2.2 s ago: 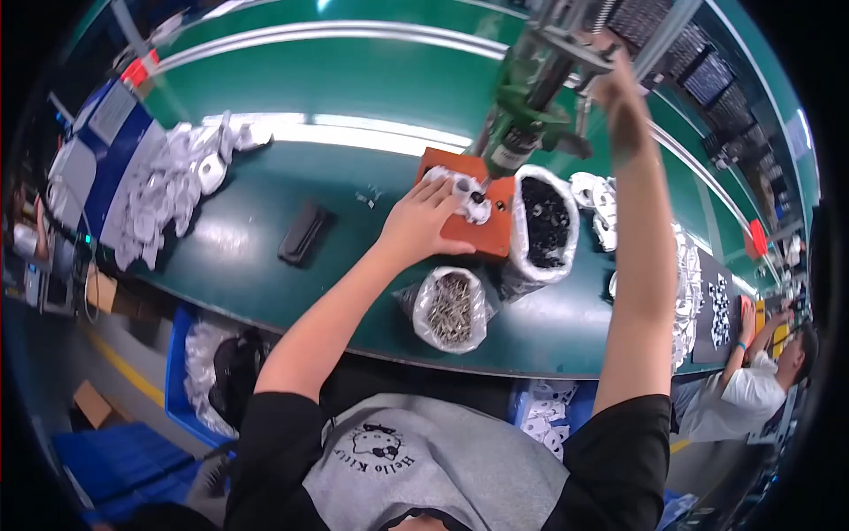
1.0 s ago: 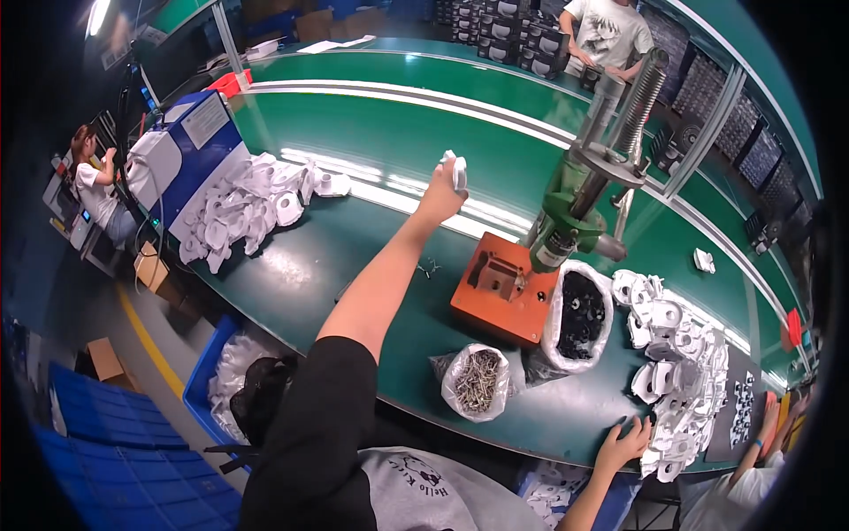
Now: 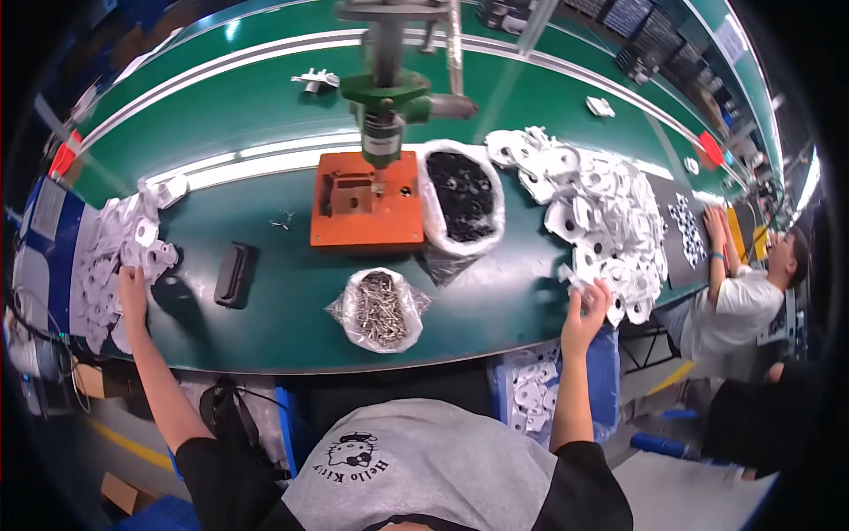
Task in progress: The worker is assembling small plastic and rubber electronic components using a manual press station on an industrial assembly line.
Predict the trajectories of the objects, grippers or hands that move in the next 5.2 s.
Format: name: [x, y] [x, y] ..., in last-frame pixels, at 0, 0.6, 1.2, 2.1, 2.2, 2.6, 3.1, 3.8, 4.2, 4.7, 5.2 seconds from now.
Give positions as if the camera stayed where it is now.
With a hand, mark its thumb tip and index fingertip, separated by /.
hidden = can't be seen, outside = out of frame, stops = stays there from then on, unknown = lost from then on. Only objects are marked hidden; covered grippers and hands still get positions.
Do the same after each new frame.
white plastic housing with socket: [138, 252] [373, 299] [394, 313] [372, 248] [363, 207] [366, 183] stops
white plastic cover with pegs: [581, 277] [435, 302] [414, 316] [384, 254] hidden hidden hidden hidden hidden hidden hidden
small black rubber piece: hidden hidden hidden hidden hidden hidden [469, 208] [385, 184] stops
left hand: [137, 265]/[134, 272] [344, 249]/[357, 243] [382, 257]/[404, 257] [367, 261]/[352, 257] [361, 236]/[340, 235] [365, 207]/[362, 197] [389, 245]/[363, 200] [390, 245]/[361, 196] [390, 239]/[362, 195] [380, 232]/[361, 196] [378, 231]/[359, 194]
right hand: [576, 292]/[584, 287] [448, 279]/[432, 259] [420, 288]/[405, 264] [426, 257]/[419, 251] [444, 230]/[447, 220] [458, 216]/[457, 204] [467, 211]/[471, 206] [388, 191]/[390, 185] [390, 219]/[388, 202] [392, 278]/[383, 270] [392, 279]/[391, 271]

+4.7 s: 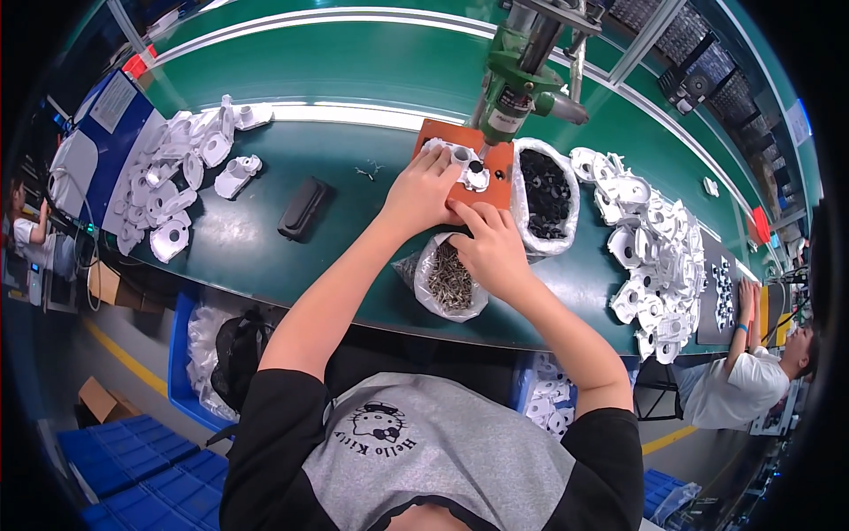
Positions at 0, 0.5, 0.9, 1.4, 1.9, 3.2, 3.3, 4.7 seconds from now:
small metal pin: hidden hidden hidden [473, 190] [479, 161] [476, 163] [477, 163] hidden
left hand: [460, 206]/[452, 167] [457, 205]/[450, 165] [448, 191]/[447, 166] [463, 213]/[450, 165] stops
right hand: [462, 251]/[456, 241] [461, 252]/[462, 244] [455, 255]/[455, 244] [477, 209]/[477, 204] [482, 164]/[482, 159] [479, 173]/[485, 168] [478, 175]/[484, 165] [470, 200]/[490, 160]

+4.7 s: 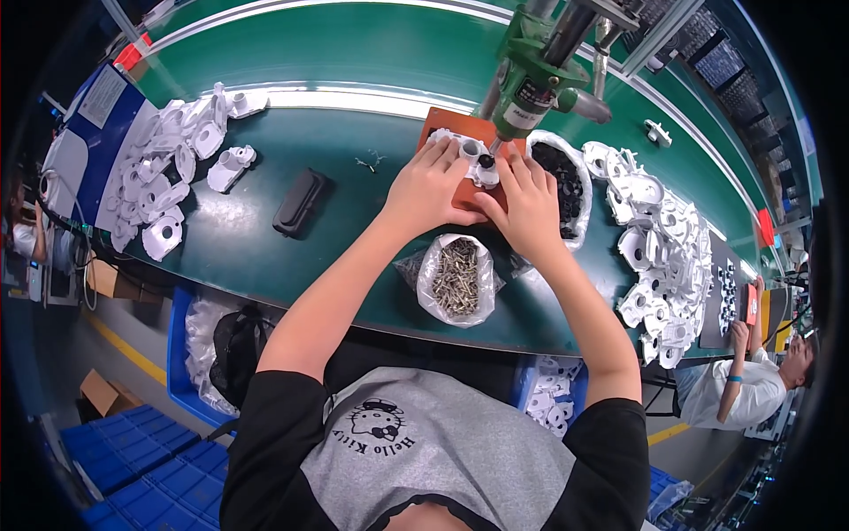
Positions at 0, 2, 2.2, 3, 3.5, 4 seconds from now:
white plastic housing with socket: [471, 154] [486, 150] [508, 153] [530, 158] [527, 161] [539, 155]
press lever with red knob: [602, 56] [620, 46] [591, 45] [608, 46] stops
small black rubber piece: [487, 161] [487, 161] [487, 161] [477, 141] [470, 128] [472, 125]
left hand: [471, 213]/[460, 160] [481, 190]/[461, 151] [446, 164]/[441, 128] [449, 158]/[446, 123] [459, 161]/[452, 122] [459, 157]/[456, 124]
right hand: [479, 196]/[502, 154] [706, 35]/outside [610, 36]/[594, 21] [606, 317]/[620, 304] stops

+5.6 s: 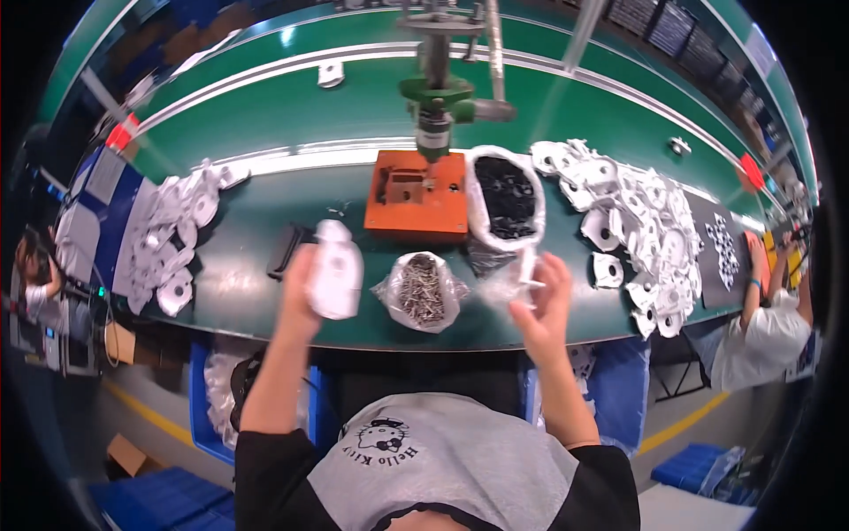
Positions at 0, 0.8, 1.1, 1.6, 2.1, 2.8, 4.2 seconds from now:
white plastic housing with socket: [334, 271] [423, 296] [401, 276] [416, 190] stops
white plastic cover with pegs: [520, 280] [439, 304] [410, 282] hidden hidden hidden hidden
small black rubber piece: hidden hidden hidden hidden [515, 198] [428, 180] [425, 183]
left hand: [305, 251]/[320, 243] [410, 305]/[395, 264] [396, 300]/[377, 277] [397, 205]/[395, 199] [405, 203]/[403, 193] [412, 205]/[406, 197] [411, 205]/[409, 194]
right hand: [508, 304]/[540, 255] [408, 336]/[442, 259] [414, 318]/[429, 247] [518, 195]/[515, 184] [513, 198]/[516, 192] [431, 180]/[436, 177] [424, 285]/[420, 278]

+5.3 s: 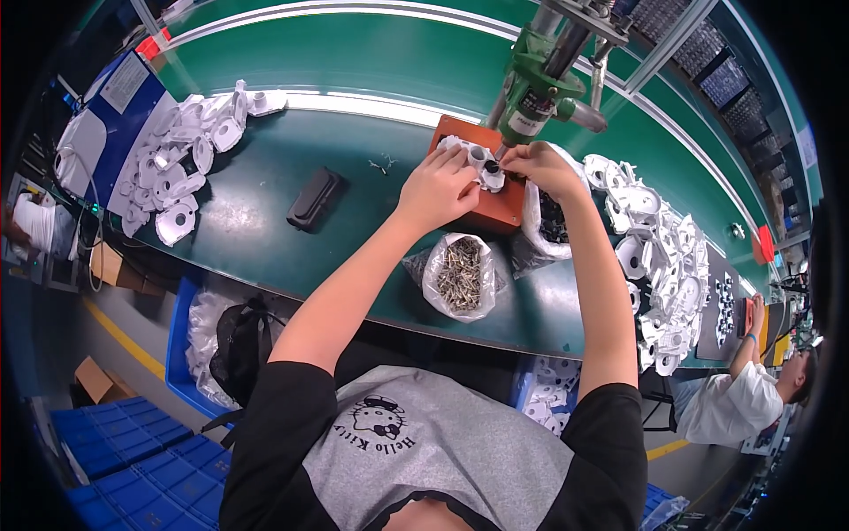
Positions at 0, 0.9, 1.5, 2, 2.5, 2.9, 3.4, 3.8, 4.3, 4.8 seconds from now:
white plastic housing with socket: [478, 162] [479, 164] [481, 163] [479, 163] [484, 167] [453, 144] [378, 90] [390, 91] stops
white plastic housing with socket: [175, 223] [175, 223] [175, 223] [175, 223] [175, 223] [175, 223] [175, 223] [175, 223] [180, 225] [328, 186]
white plastic cover with pegs: [626, 298] [626, 298] [626, 298] [626, 298] [626, 298] [626, 298] [601, 299] [591, 308] [588, 303] [577, 292]
press lever with red knob: [600, 69] [610, 65] [628, 168] [691, 160] [607, 56] stops
left hand: [472, 185]/[470, 173] [476, 190]/[473, 176] [471, 189]/[467, 175] [473, 183]/[468, 155] [477, 180]/[472, 146] [456, 146]/[434, 126] [398, 126]/[373, 87] [223, 163]/[201, 150] [181, 225]/[163, 223] [308, 197]/[301, 178]
right hand: [503, 166]/[503, 167] outside [643, 348]/[658, 297] [742, 202]/[710, 181] [618, 144]/[621, 125] [582, 318]/[602, 304] [590, 315]/[615, 307] [579, 316]/[609, 306] [575, 315]/[604, 298] [567, 310]/[594, 292]

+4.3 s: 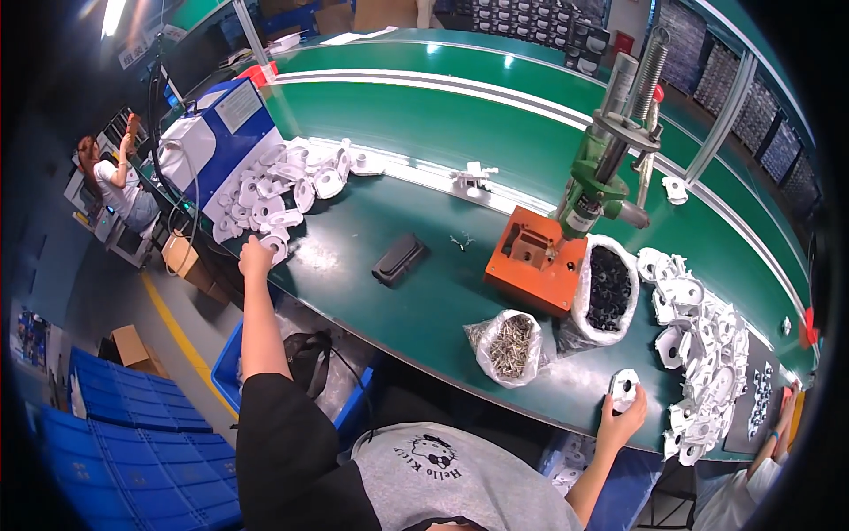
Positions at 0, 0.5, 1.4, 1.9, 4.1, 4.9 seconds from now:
white plastic housing with socket: [474, 177] [474, 177] [474, 177] [526, 194] hidden hidden
white plastic housing with socket: [271, 248] [413, 250] [554, 354] [575, 388] [542, 250] [536, 247]
white plastic cover with pegs: [624, 389] [618, 377] [595, 353] [608, 380] hidden hidden
small black rubber piece: hidden hidden hidden hidden [573, 260] [552, 252]
left hand: [270, 248]/[253, 241] [396, 256]/[392, 239] [535, 399]/[554, 361] [516, 174]/[516, 194] [532, 265]/[534, 255] [533, 266]/[533, 253]
right hand: [610, 400]/[640, 386] [601, 392]/[631, 378] [548, 378]/[568, 339] [589, 400]/[580, 364] [579, 262]/[580, 260] [553, 259]/[558, 253]

